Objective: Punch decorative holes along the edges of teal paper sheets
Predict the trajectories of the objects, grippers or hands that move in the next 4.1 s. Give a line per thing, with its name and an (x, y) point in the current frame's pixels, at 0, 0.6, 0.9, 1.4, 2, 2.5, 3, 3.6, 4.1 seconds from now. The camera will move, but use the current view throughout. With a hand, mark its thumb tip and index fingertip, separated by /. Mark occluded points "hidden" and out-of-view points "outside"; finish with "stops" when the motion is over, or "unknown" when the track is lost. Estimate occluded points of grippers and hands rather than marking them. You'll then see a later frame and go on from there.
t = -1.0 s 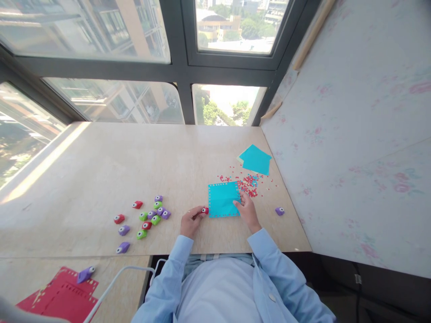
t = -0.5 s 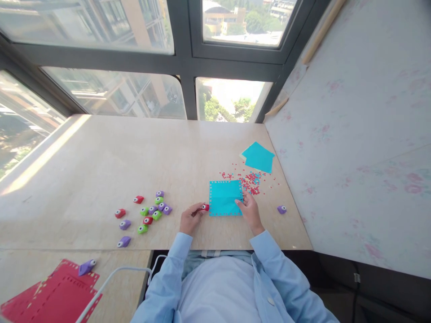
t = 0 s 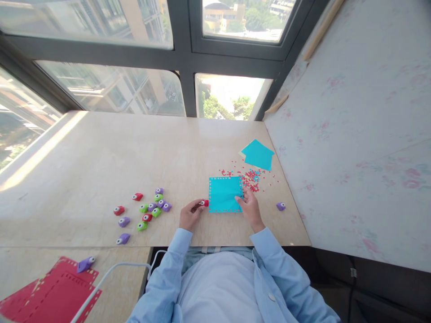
left hand: (204, 206)/(204, 200) (205, 208)/(206, 202) (206, 208)/(208, 203) (207, 207)/(207, 202) (203, 208)/(205, 203) (204, 208)/(204, 202) (203, 207)/(204, 203) (204, 207)/(204, 203) (204, 201)/(197, 209)

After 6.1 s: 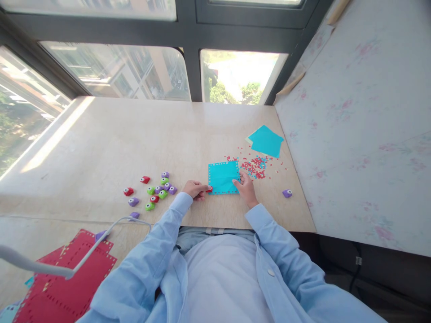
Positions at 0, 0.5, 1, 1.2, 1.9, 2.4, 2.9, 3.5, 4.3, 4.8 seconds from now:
red craft punch: (209, 189) (209, 188) (208, 188) (208, 188) (206, 189) (206, 189) (204, 189) (214, 194) stops
left hand: (213, 187)/(203, 191) (212, 188)/(201, 191) (207, 185)/(196, 190) (208, 184)/(201, 188) (208, 191)/(206, 187) (209, 192)/(206, 189) (207, 193)/(202, 188) (217, 198)/(211, 192) stops
right hand: (233, 179)/(236, 171) (233, 179)/(236, 171) (235, 181)/(239, 171) (236, 182)/(240, 171) (234, 182)/(237, 171) (235, 181)/(237, 170) (240, 182)/(232, 174) (224, 190)/(224, 200) (227, 189)/(225, 196) (225, 188)/(222, 191)

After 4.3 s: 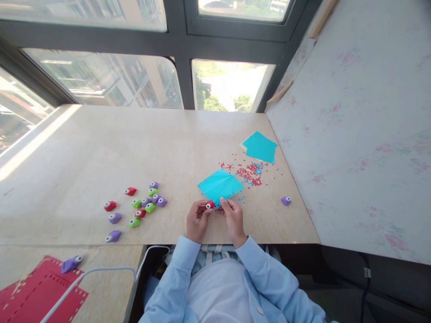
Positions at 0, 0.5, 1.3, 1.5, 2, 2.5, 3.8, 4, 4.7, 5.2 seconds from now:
teal paper sheet with punched edges: (220, 188) (217, 188) (223, 187) (223, 182) (223, 182) (229, 181) (233, 190) (234, 190) (226, 193) (231, 188)
red craft punch: (210, 206) (209, 207) (214, 207) (215, 205) (218, 208) (221, 210) (212, 204) (212, 206) (218, 213) (217, 211)
left hand: (211, 209)/(208, 204) (209, 210)/(207, 204) (212, 211)/(212, 205) (214, 211)/(214, 206) (215, 215)/(222, 212) (218, 217)/(226, 216) (209, 207)/(212, 199) (214, 209)/(211, 200) (221, 218)/(215, 205) (221, 219)/(216, 208)
right hand: (222, 199)/(221, 207) (220, 198)/(217, 201) (220, 197)/(217, 197) (224, 196)/(221, 196) (231, 197)/(224, 195) (238, 199)/(226, 197) (222, 200)/(221, 197) (223, 201)/(222, 196) (224, 203)/(220, 197) (232, 202)/(230, 197)

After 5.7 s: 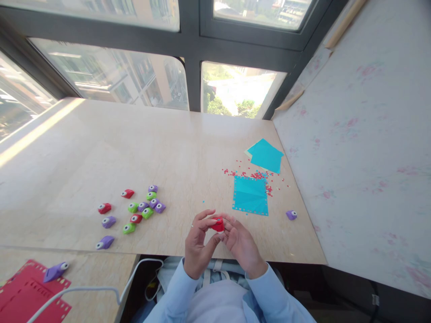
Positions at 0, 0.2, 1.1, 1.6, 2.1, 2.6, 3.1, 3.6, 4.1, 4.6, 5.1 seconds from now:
red craft punch: (218, 224) (219, 226) (222, 236) (227, 240) (227, 241) (216, 231) (197, 218) (194, 216) (192, 213) (190, 211) (204, 214)
left hand: (220, 234)/(217, 224) (219, 236)/(220, 228) (221, 246)/(223, 234) (226, 248)/(228, 238) (226, 250)/(229, 238) (217, 240)/(216, 226) (200, 222)/(197, 215) (198, 219)/(194, 213) (194, 215)/(191, 208) (193, 211)/(189, 205) (207, 217)/(205, 212)
right hand: (234, 217)/(223, 214) (236, 226)/(228, 221) (227, 229)/(227, 234) (232, 230)/(238, 235) (236, 230)/(238, 237) (246, 219)/(247, 222) (261, 209)/(263, 215) (284, 199)/(280, 200) (260, 206)/(267, 195) (257, 205)/(262, 196) (251, 207)/(249, 199)

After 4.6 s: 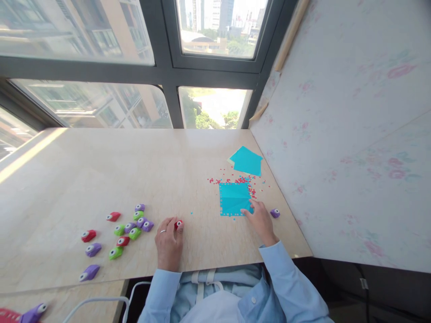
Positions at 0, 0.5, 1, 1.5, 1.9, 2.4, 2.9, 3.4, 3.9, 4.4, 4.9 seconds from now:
teal paper sheet with punched edges: (235, 199) (235, 199) (235, 199) (237, 199) (226, 201) (217, 212) stops
red craft punch: (178, 225) (192, 226) (241, 225) (265, 220) (262, 213) (259, 216) (247, 220) (241, 220) stops
left hand: (181, 224)/(178, 219) (195, 228)/(193, 223) (235, 233)/(231, 216) (229, 216)/(229, 212) (215, 218)/(216, 217) (208, 232)/(208, 229) (234, 230)/(232, 218) (234, 233)/(232, 220) (233, 233)/(233, 222) (233, 231)/(232, 222) (232, 229)/(231, 222)
right hand: (244, 209)/(248, 200) (235, 212)/(234, 204) (241, 223)/(238, 216) (266, 215)/(262, 211) (261, 215)/(263, 206) (259, 220)/(257, 208) (247, 223)/(243, 216) (242, 223)/(237, 217) stops

